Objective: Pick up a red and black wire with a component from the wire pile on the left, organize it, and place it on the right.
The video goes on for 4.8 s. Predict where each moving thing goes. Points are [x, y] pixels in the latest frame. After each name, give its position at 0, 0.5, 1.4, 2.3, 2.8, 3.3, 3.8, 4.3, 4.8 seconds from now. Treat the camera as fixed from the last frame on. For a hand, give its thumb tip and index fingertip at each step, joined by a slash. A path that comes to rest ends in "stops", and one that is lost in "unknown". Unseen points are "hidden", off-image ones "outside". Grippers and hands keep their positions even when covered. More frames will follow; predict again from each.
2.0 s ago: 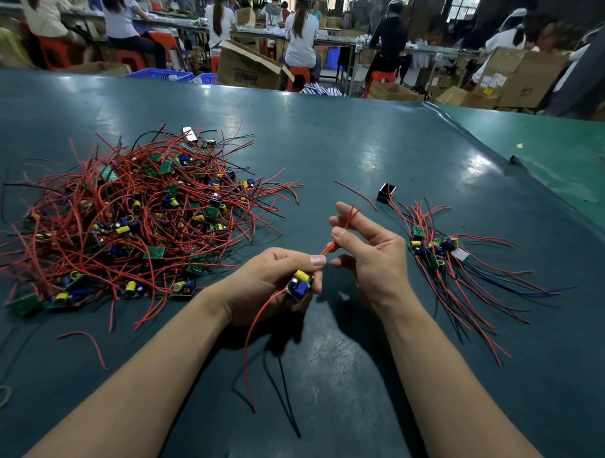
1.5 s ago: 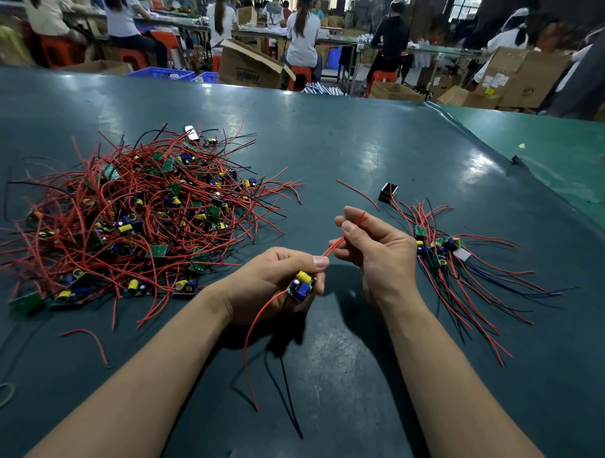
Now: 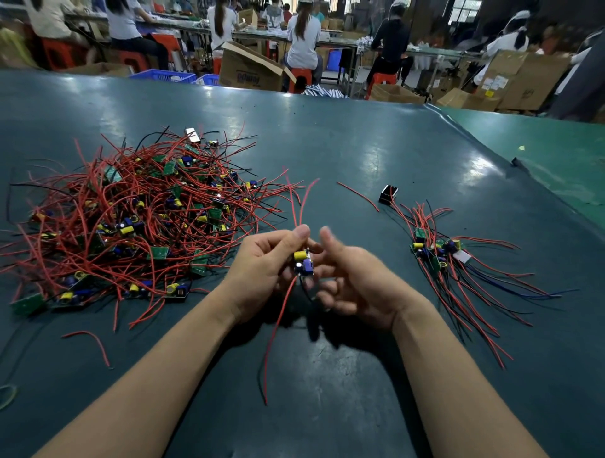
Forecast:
small circuit board with red and black wires: [303, 262] [356, 221] [417, 243] hidden hidden hidden hidden [413, 243] [413, 243]
small circuit board with red and black wires: hidden hidden hidden hidden hidden hidden [231, 196] [329, 248] [322, 232]
left hand: [308, 232]/[320, 257] [225, 190]/[254, 217] [228, 225]/[211, 207] [212, 218]/[200, 190] [228, 231]/[223, 223] [224, 234]/[224, 210] [233, 194]/[231, 183] [322, 247]/[332, 242] [319, 249]/[309, 229]
right hand: [318, 230]/[302, 264] [366, 209]/[359, 212] [431, 233]/[418, 238] [398, 221]/[397, 232] [394, 221]/[394, 232] [394, 222]/[394, 233] [374, 219]/[368, 229] [326, 220]/[306, 246] [332, 230]/[330, 222]

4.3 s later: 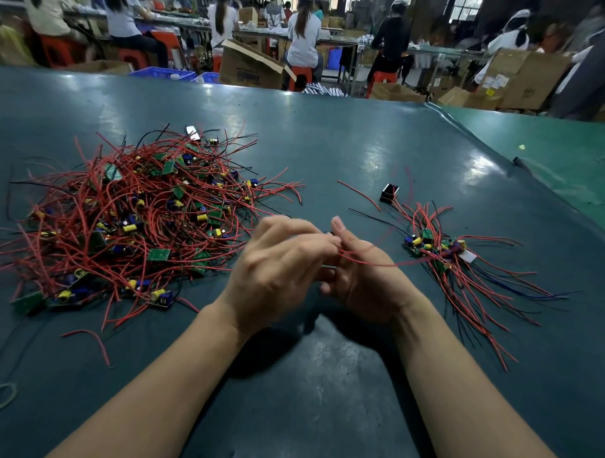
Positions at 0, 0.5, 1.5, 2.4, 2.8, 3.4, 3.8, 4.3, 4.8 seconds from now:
small circuit board with red and black wires: [331, 247] [324, 231] [310, 240] [316, 245] [313, 245] [317, 247] [318, 250] [311, 239] [317, 245]
left hand: [324, 246]/[334, 241] [320, 248]/[310, 228] [307, 247]/[310, 233] [314, 253]/[315, 237] [308, 250]/[311, 240] [314, 254]/[316, 238] [314, 256]/[318, 244] [309, 247]/[310, 233] [311, 252]/[314, 242]
right hand: [327, 219]/[307, 245] [333, 229]/[332, 221] [348, 222]/[352, 218] [328, 231]/[329, 236] [372, 223]/[371, 224] [344, 226]/[343, 229] [381, 227]/[388, 219] [381, 211]/[362, 221] [369, 213]/[359, 222]

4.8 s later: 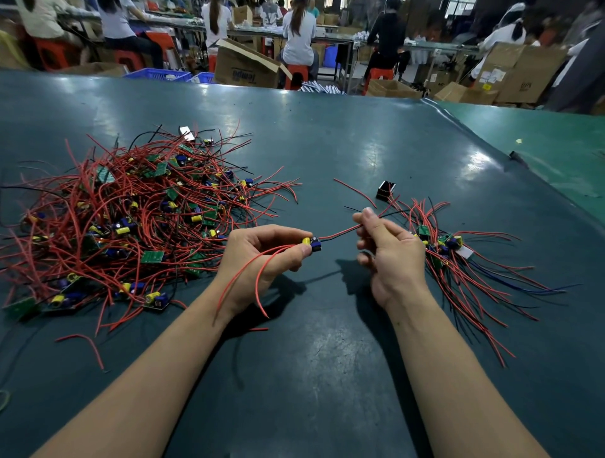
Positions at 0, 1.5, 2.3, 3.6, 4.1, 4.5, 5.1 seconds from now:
small circuit board with red and black wires: [311, 244] [322, 224] [367, 218] hidden hidden hidden hidden
left hand: [306, 250]/[308, 240] [273, 210]/[286, 218] [229, 200]/[246, 214] [200, 231]/[192, 222] [212, 222]/[206, 215] [211, 226]/[218, 205] [213, 227]/[206, 218]
right hand: [364, 210]/[354, 219] [322, 219]/[318, 229] [368, 206]/[360, 220] [389, 232]/[391, 220] [378, 230]/[376, 217] [369, 232]/[365, 219] [361, 233]/[358, 221]

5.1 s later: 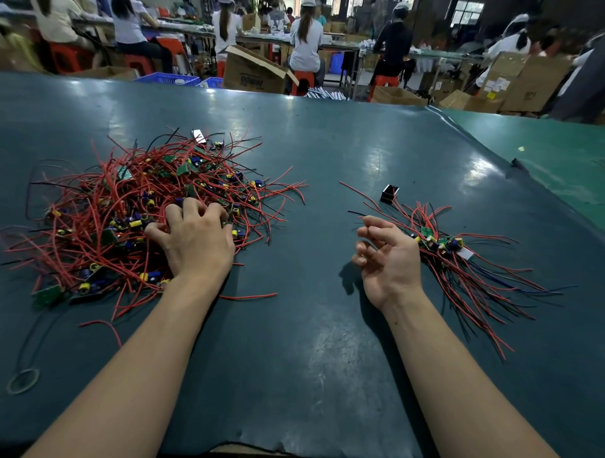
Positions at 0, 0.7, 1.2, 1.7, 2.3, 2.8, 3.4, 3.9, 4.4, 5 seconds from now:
small circuit board with red and black wires: hidden [205, 195] [319, 235] [331, 225] [313, 228] [310, 229] [292, 215] [341, 205] [317, 226] [310, 225]
left hand: [225, 225]/[219, 216] [211, 194]/[195, 181] [324, 251]/[310, 207] [312, 233]/[302, 216] [318, 242]/[310, 230] [316, 243]/[307, 230] [297, 226]/[285, 219] [321, 253]/[326, 220] [319, 241]/[312, 224] [307, 228]/[299, 224]
right hand: [367, 233]/[364, 221] [368, 235]/[364, 224] [326, 236]/[314, 232] [344, 225]/[339, 233] [338, 227]/[333, 238] [371, 224]/[364, 221] [399, 221]/[394, 220] [345, 217]/[339, 204] [325, 234]/[324, 226] [327, 229]/[326, 233]

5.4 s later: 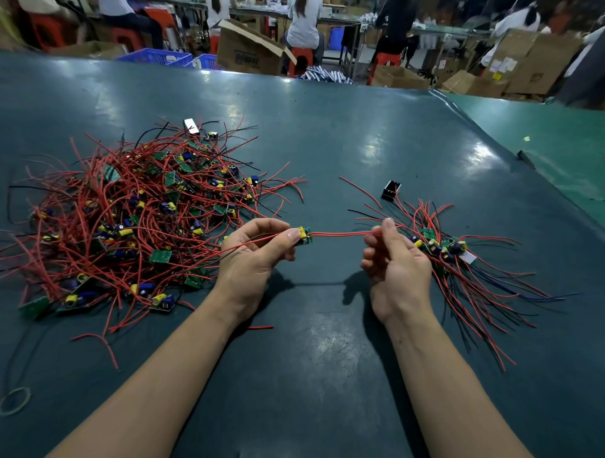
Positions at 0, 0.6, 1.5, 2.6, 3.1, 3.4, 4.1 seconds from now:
small circuit board with red and black wires: [303, 235] [313, 242] [316, 244] [410, 243] [414, 246] stops
small circuit board with red and black wires: hidden hidden hidden hidden [188, 216] [307, 246] [355, 238]
left hand: [298, 237]/[289, 229] [308, 249]/[298, 231] [301, 235]/[309, 236] [185, 246]/[165, 230] [207, 211]/[181, 195] [298, 251]/[308, 218] [198, 217]/[167, 194]
right hand: [383, 220]/[374, 231] [329, 240]/[325, 242] [322, 238]/[310, 260] [444, 240]/[412, 230] [388, 216]/[362, 210] [305, 244]/[290, 241] [360, 224]/[362, 229]

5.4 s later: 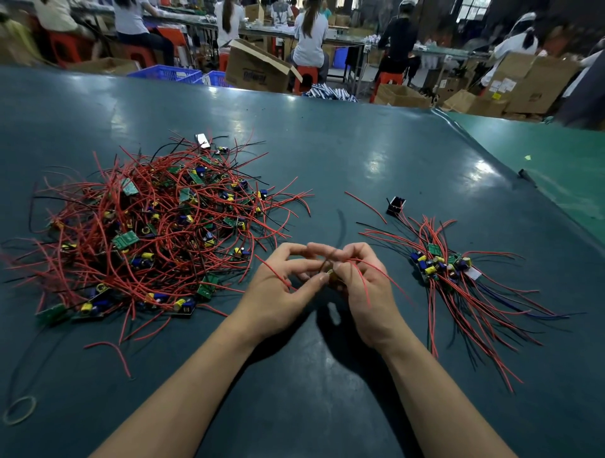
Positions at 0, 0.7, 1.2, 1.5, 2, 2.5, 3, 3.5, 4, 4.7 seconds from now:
small circuit board with red and black wires: [329, 269] [326, 260] [316, 261] [318, 261] [315, 261] [317, 261] [302, 244] [323, 300] [322, 295] [319, 308]
left hand: [326, 279]/[331, 267] [314, 255]/[302, 253] [322, 273]/[318, 260] [323, 273]/[317, 261] [319, 272]/[316, 261] [321, 274]/[315, 262] [306, 257]/[302, 243] [330, 280]/[352, 300] [328, 276]/[345, 295] [331, 290]/[343, 313]
right hand: [331, 267]/[341, 259] [335, 250]/[337, 254] [330, 259]/[323, 250] [343, 244]/[331, 254] [376, 233]/[361, 247] [401, 236]/[389, 252] [428, 238]/[408, 248] [321, 265]/[300, 271] [325, 264]/[324, 277] [378, 234]/[371, 249]

